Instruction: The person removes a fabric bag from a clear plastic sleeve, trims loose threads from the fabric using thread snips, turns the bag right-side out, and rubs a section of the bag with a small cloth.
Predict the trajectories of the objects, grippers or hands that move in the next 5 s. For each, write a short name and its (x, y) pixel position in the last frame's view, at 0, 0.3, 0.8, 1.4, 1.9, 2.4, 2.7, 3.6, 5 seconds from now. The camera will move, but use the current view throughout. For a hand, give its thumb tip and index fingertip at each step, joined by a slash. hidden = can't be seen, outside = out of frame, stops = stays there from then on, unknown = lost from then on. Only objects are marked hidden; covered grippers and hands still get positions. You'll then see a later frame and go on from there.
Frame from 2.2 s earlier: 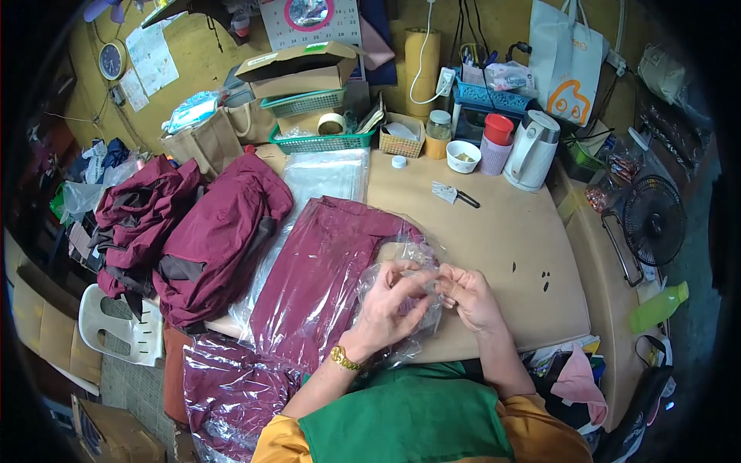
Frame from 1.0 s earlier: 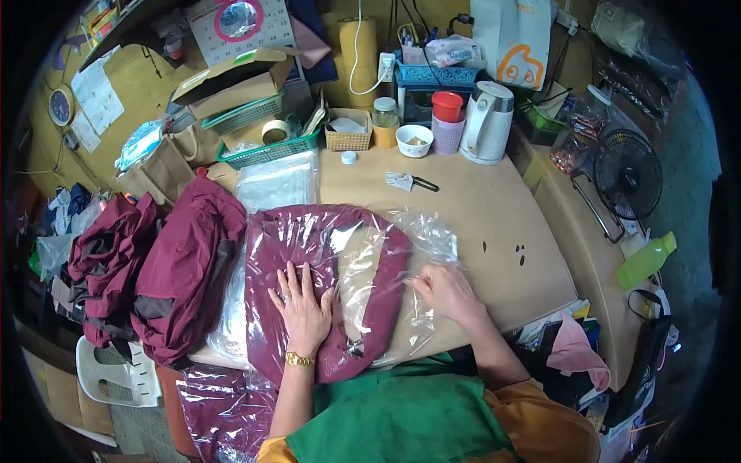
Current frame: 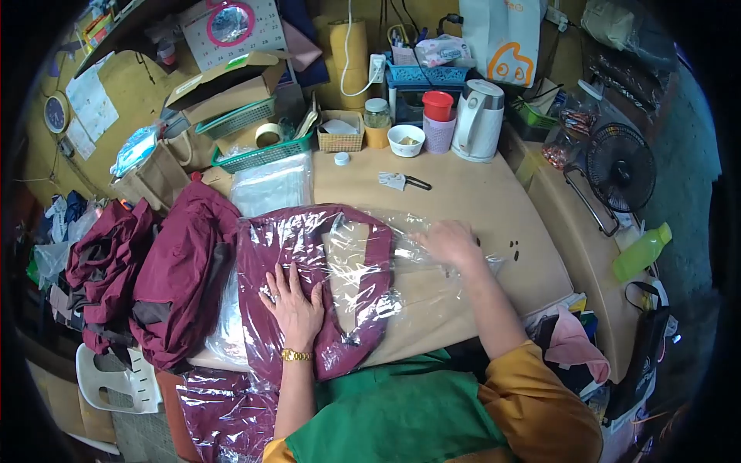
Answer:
maroon fabric bag: (307, 290) (306, 290) (306, 293) (390, 230) (409, 267) (396, 269) (389, 270) (388, 271) (382, 279)
clear plastic sleeve: (359, 287) (352, 287) (355, 285) (304, 184) (353, 280) (343, 285) (342, 283) (336, 285) (328, 307)
right hand: (419, 235)/(433, 226) (425, 226)/(431, 211) (448, 223)/(449, 207) (454, 233)/(441, 222) (417, 200)/(425, 180) unknown

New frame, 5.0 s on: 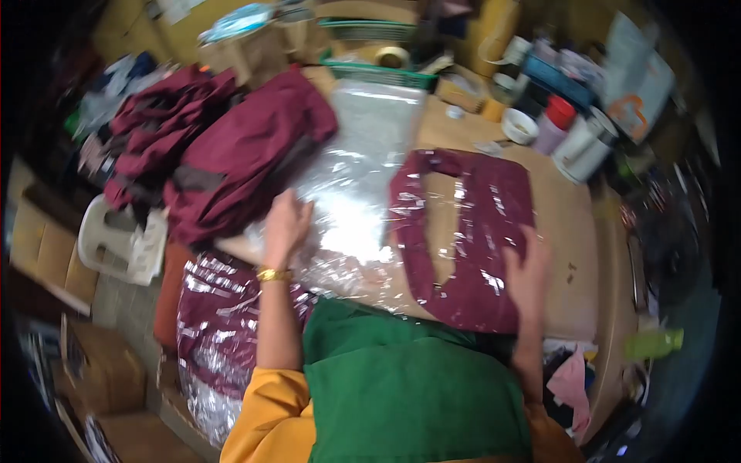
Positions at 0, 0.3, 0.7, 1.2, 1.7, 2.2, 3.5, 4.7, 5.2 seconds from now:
maroon fabric bag: (472, 237) (399, 256) (202, 314) (230, 325) (246, 325) (246, 317) (236, 311) stops
clear plastic sleeve: (408, 241) (315, 267) (180, 344) (210, 347) (223, 343) (229, 339) (230, 328) stops
small grey-white cloth: (489, 147) (489, 147) (489, 147) (489, 147) (489, 147) (489, 147) (452, 114) (464, 116) (468, 116)
left hand: (313, 203)/(295, 201) (200, 257)/(181, 238) (130, 388)/(107, 387) (204, 325)/(178, 320) (238, 295)/(212, 286) (254, 351)/(234, 341) (281, 153)/(271, 140) stops
right hand: (505, 255)/(522, 231) (471, 246)/(468, 231) (223, 286)/(215, 277) (268, 316)/(273, 290) (294, 357)/(273, 333) (293, 353)/(274, 325) (472, 120)/(467, 108) (471, 120)/(464, 112) (481, 124)/(482, 117)

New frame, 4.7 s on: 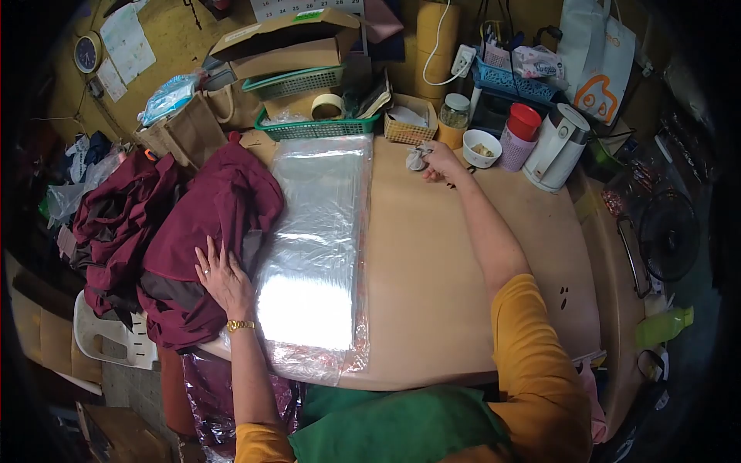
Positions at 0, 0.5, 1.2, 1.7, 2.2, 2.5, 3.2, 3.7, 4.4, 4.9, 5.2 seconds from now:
maroon fabric bag with dark lining: (211, 241) (211, 241) (283, 210) (411, 300) (421, 299) (416, 290) (421, 315) (432, 321) (438, 327) (444, 327) (446, 328)
black thread snips: (461, 177) (461, 177) (526, 191) (463, 327) (415, 362) (516, 274) (514, 321) (366, 346) (412, 342) (394, 358) (369, 360)
left hand: (228, 254)/(221, 241) (227, 255)/(221, 243) (358, 318)/(360, 271) (363, 366)/(365, 343) (368, 326)/(346, 294) (322, 330)/(317, 325) (300, 275)/(266, 252) (355, 357)/(324, 313) (273, 325)/(272, 318) (342, 332)/(352, 323) (318, 324)/(335, 326)
right hand: (426, 159)/(417, 150) (438, 159)/(438, 149) (518, 194)/(513, 194) (471, 315)/(450, 303) (388, 360)/(374, 329) (488, 262)/(484, 250) (496, 322)/(500, 296) (349, 345)/(351, 329) (381, 318)/(392, 320) (370, 334)/(380, 332) (379, 341)/(380, 322)

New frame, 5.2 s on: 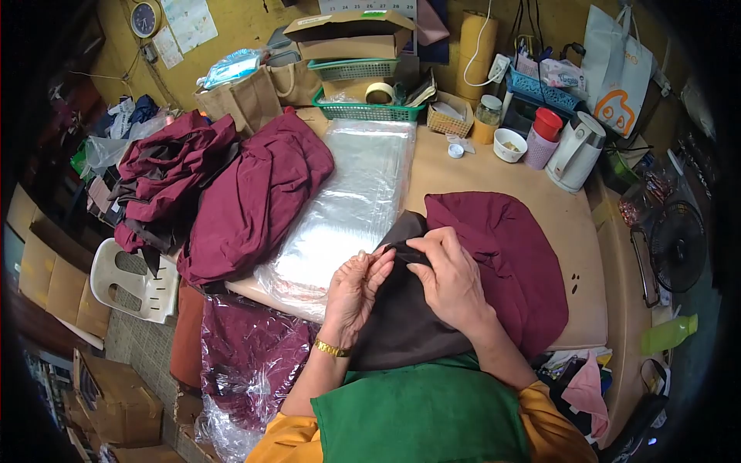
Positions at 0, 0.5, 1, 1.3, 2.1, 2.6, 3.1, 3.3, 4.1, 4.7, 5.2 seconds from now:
maroon fabric bag with dark lining: (469, 278) (471, 281) (465, 279) (465, 261) (452, 252) (455, 254) (444, 254) (446, 253) (454, 252) (449, 254) (446, 255)
black thread snips: (412, 256) (402, 260) (424, 249) (484, 168) (408, 239) (403, 251) (427, 245) (431, 240) (434, 233) (364, 285) (366, 283)
left hand: (361, 251)/(376, 255) (372, 256)/(381, 266) (356, 250)/(341, 233) (379, 277)/(369, 287) (353, 278)/(346, 287) (366, 265)/(366, 266) (320, 270)/(322, 279) (370, 294)/(362, 297) (369, 284)/(361, 282) (349, 278)/(350, 297) (337, 280)/(342, 298)
right hand: (416, 262)/(419, 242) (406, 267)/(406, 253) (406, 245)/(412, 250) (465, 164)/(463, 165) (386, 245)/(394, 241) (390, 254)/(393, 236) (411, 240)/(417, 237) (418, 235)/(426, 231) (422, 232)/(433, 221) (369, 289)/(369, 279) (371, 286)/(368, 275)

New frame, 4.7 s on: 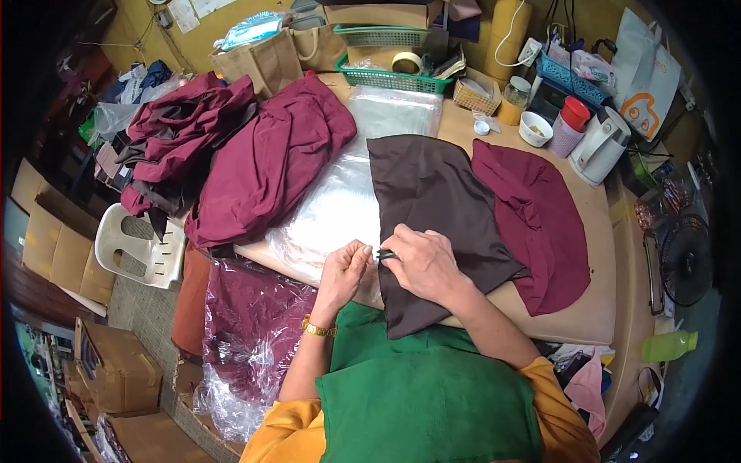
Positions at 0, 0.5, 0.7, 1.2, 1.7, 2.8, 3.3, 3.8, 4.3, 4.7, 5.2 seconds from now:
maroon fabric bag with dark lining: (475, 229) (473, 230) (473, 230) (484, 214) (484, 213) (483, 211) (483, 211) (483, 211) (493, 199) stops
black thread snips: (386, 255) (387, 252) (393, 249) (406, 242) (418, 236) (405, 225) (392, 227) (397, 220) (410, 224) (420, 227) (411, 240)
left hand: (369, 247)/(369, 266) (358, 247)/(361, 267) (341, 241)/(348, 244) (395, 264)/(397, 275) (337, 255)/(336, 277) (372, 230)/(372, 235) (370, 230)/(368, 235) (364, 229)/(364, 234) (389, 259)/(389, 259) (362, 274)/(360, 272) (377, 242)/(382, 238)
right hand: (390, 259)/(391, 249) (392, 256)/(390, 244) (391, 249)/(393, 227) (392, 234)/(391, 226) (398, 233)/(400, 235) (401, 232)/(404, 218) (397, 229)/(398, 223) (395, 228)/(401, 215) (392, 223)/(390, 211) (402, 233)/(413, 233) (397, 244)/(408, 241)

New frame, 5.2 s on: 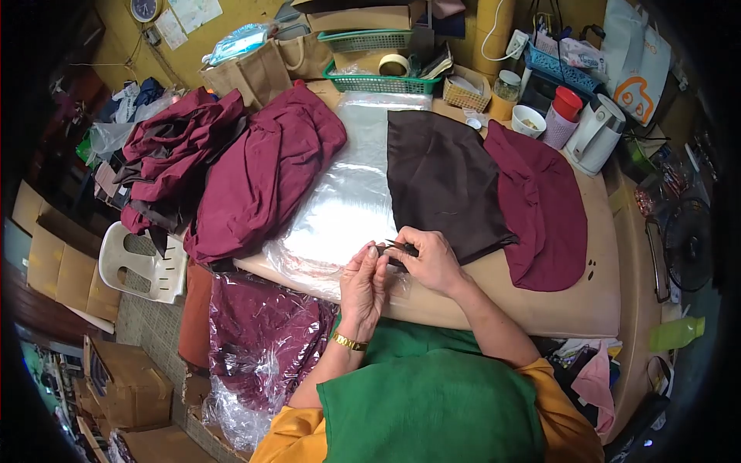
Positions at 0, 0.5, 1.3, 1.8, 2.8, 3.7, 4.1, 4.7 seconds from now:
maroon fabric bag with dark lining: (486, 199) (488, 198) (488, 204) (474, 223) (384, 243) (396, 239) (389, 104) (428, 237)
black thread snips: (402, 247) (395, 256) (436, 287) (463, 257) (510, 195) stops
left hand: (370, 249)/(375, 245) (366, 257)/(373, 258) (274, 264)/(289, 262) (350, 251)/(351, 251) (441, 346)/(453, 290) (414, 305)/(392, 249) (239, 205)/(240, 162) (430, 252)/(423, 236)
right hand: (390, 251)/(401, 247) (403, 264)/(404, 246) (434, 290)/(438, 261) (395, 303)/(378, 286) (422, 226)/(427, 183) (435, 258)/(418, 241) (557, 30)/(519, 9) (493, 276)/(525, 232)

